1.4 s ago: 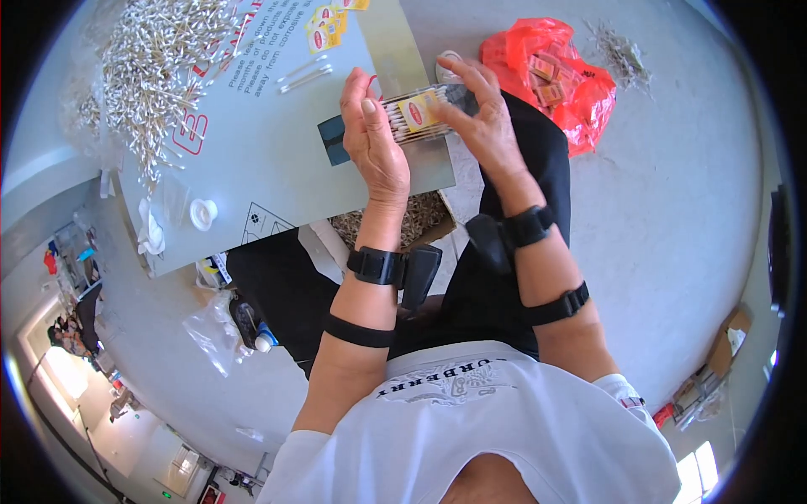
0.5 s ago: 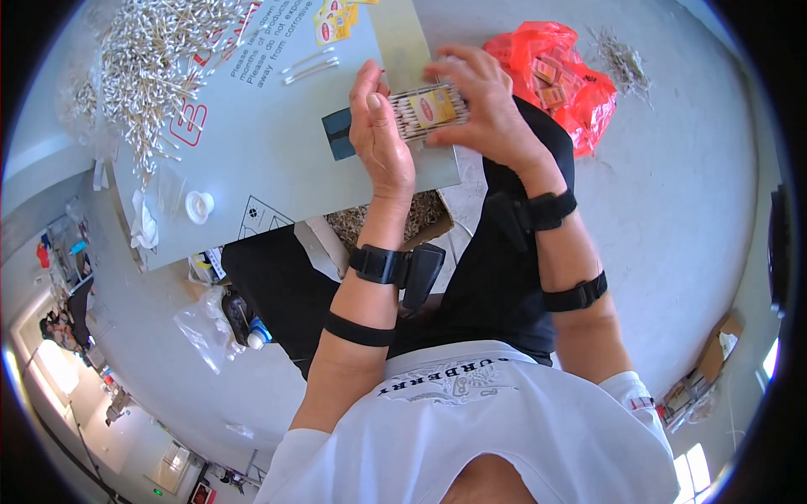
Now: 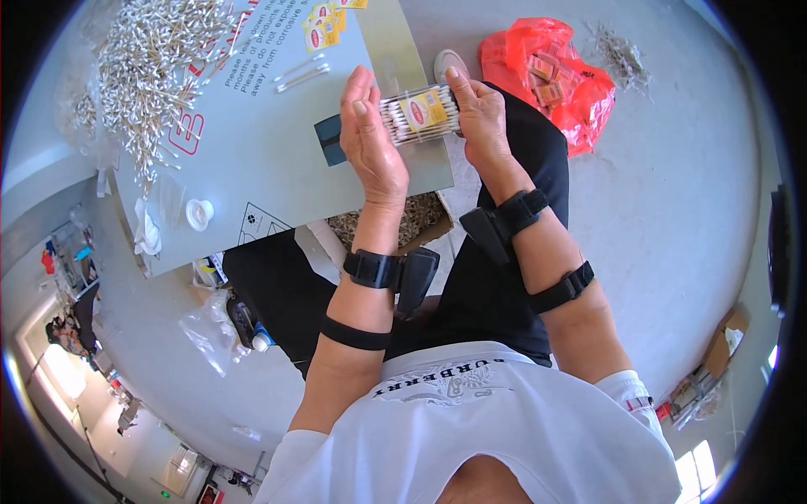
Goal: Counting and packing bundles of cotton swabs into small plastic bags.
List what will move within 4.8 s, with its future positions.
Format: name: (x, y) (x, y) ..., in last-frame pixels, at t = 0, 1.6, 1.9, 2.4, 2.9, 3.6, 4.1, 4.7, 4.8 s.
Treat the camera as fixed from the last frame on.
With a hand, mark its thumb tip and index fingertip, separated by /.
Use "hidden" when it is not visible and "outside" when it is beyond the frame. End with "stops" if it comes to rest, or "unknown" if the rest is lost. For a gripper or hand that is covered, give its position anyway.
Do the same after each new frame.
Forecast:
clear plastic bag of cotton swabs with yellow label: (422, 113) (433, 113) (426, 112) (433, 111) (458, 107) stops
left hand: (353, 102)/(361, 68) (365, 117)/(364, 77) (374, 110)/(371, 74) (317, 133)/(304, 119) (288, 146)/(287, 139) (310, 153)/(295, 133) (311, 151)/(298, 130) stops
right hand: (449, 68)/(439, 87) (453, 95)/(461, 79) (449, 77)/(441, 90) (448, 75)/(458, 59) (324, 77)/(323, 65) (277, 22)/(272, 19) (274, 71)/(272, 64) (226, 48)/(224, 38) (235, 49)/(234, 43)

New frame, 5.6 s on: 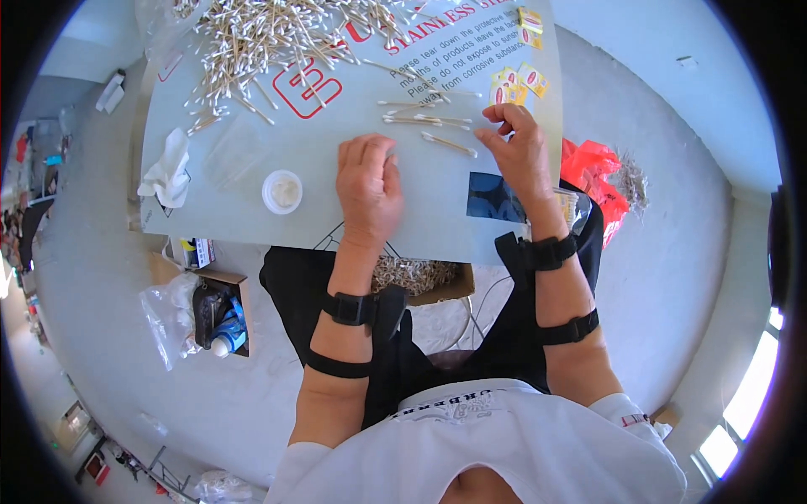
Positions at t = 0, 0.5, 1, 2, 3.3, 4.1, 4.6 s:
bundle of wooden cotton swabs: (426, 121) (429, 123) (435, 132) (439, 167) (438, 173) (438, 173) (439, 157)
left hand: (389, 162)/(392, 144) (422, 172)/(432, 149) (419, 173)/(424, 148) (426, 174)/(427, 159) (417, 131)/(414, 123) (393, 97)/(395, 89) (415, 130)/(419, 126)
right hand: (480, 135)/(487, 114) (462, 144)/(468, 131) (463, 141)/(465, 133) (467, 145)/(473, 139) (467, 121)/(469, 118) (442, 100)/(443, 98) (410, 46)/(420, 42)

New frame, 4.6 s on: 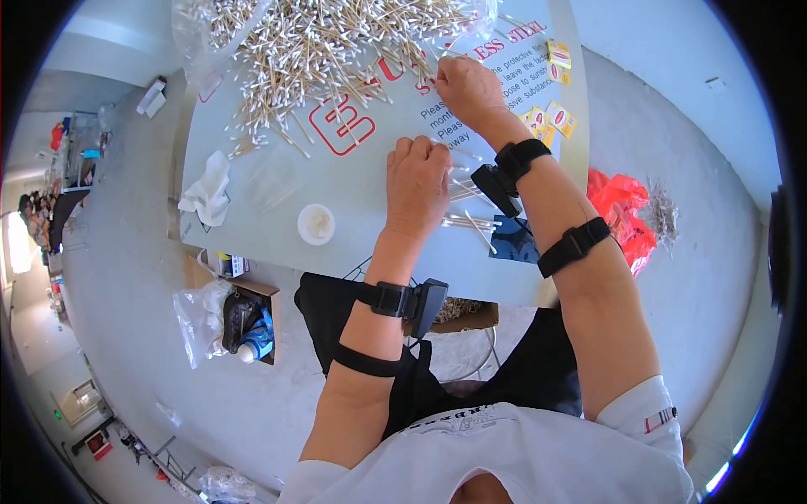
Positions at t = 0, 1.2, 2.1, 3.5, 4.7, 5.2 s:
bundle of wooden cotton swabs: (464, 195) (469, 189) (461, 200) (482, 225) (495, 231) (498, 232)
left hand: (442, 168)/(445, 165) (452, 186)/(458, 165) (435, 204)/(439, 174) (458, 207)/(443, 168) (483, 204)/(469, 168) (492, 239)/(478, 186)
right hand: (438, 82)/(448, 78) (498, 152)/(497, 148) (485, 234)/(491, 229) (520, 184)/(517, 161) (526, 212)/(518, 188) (507, 245)/(520, 199)

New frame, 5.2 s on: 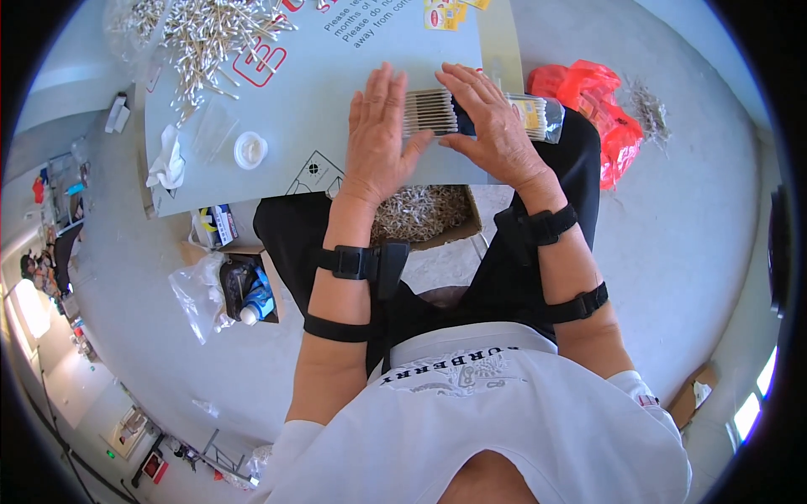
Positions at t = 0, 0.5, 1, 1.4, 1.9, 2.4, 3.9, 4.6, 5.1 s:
clear plastic bag of cotton swabs with yellow label: (532, 117) (532, 117) (509, 121) (510, 119) (513, 118) (521, 116) hidden hidden (528, 114)
bundle of wooden cotton swabs: (429, 112) (435, 109) (436, 108) (456, 109) (480, 111) (485, 114) hidden hidden hidden
left hand: (424, 120)/(393, 71) (442, 141)/(421, 87) (441, 139)/(418, 86) unknown
right hand: (448, 128)/(443, 73) (460, 122)/(460, 87) (504, 103)/(513, 69) (517, 109)/(517, 80) (512, 109)/(512, 81) (540, 92)/(522, 98) (312, 26)/outside outside (416, 47)/(399, 25)

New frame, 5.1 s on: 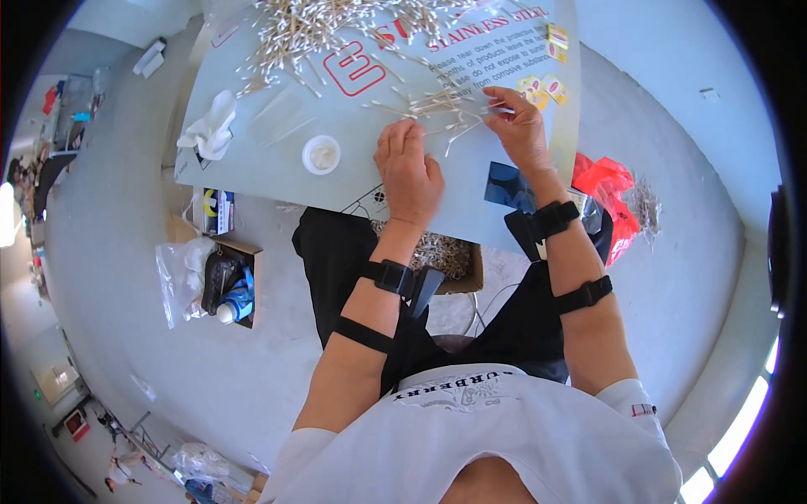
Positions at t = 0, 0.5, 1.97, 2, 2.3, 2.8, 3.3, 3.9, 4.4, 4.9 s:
bundle of wooden cotton swabs: (456, 126) (456, 126) (468, 159) (466, 160) (466, 161) (485, 171) (490, 179) (486, 180) (476, 182) (473, 184)
left hand: (424, 156)/(425, 129) (405, 163)/(402, 136) (430, 153)/(434, 134) (430, 151)/(434, 134) (427, 148)/(433, 135) (458, 158)/(464, 137) (463, 144)/(462, 123) (460, 145)/(464, 128) (460, 145)/(463, 129) (460, 152)/(460, 134)
right hand: (492, 117)/(485, 92) (499, 142)/(498, 118) (475, 151)/(476, 144) (473, 150)/(473, 143) (478, 156)/(478, 146) (515, 167)/(516, 151) (514, 161)/(508, 140) (504, 168)/(504, 153) (488, 181)/(489, 176) (489, 186)/(490, 178)

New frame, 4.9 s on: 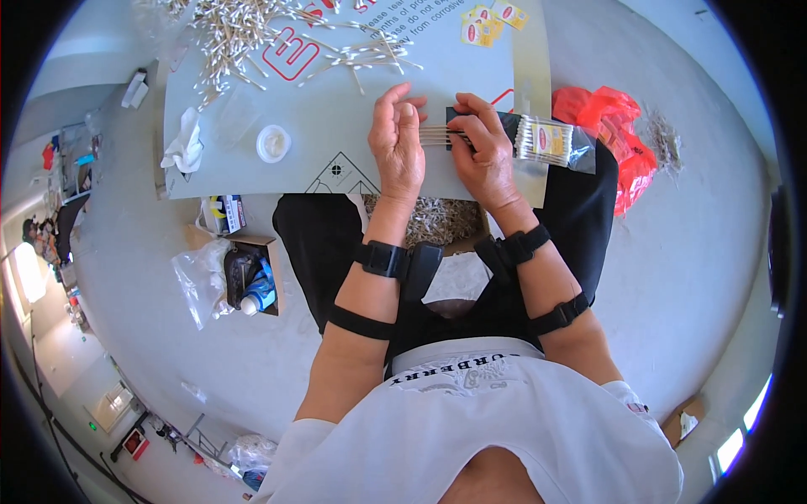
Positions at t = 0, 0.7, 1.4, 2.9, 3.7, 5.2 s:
left hand: (410, 104)/(410, 86) (383, 83)/(356, 47) unknown
right hand: (458, 134)/(455, 125) (393, 66)/(401, 34) (444, 78)/(446, 72) (465, 101)/(466, 98) (452, 113)/(457, 101) (478, 95)/(471, 83)

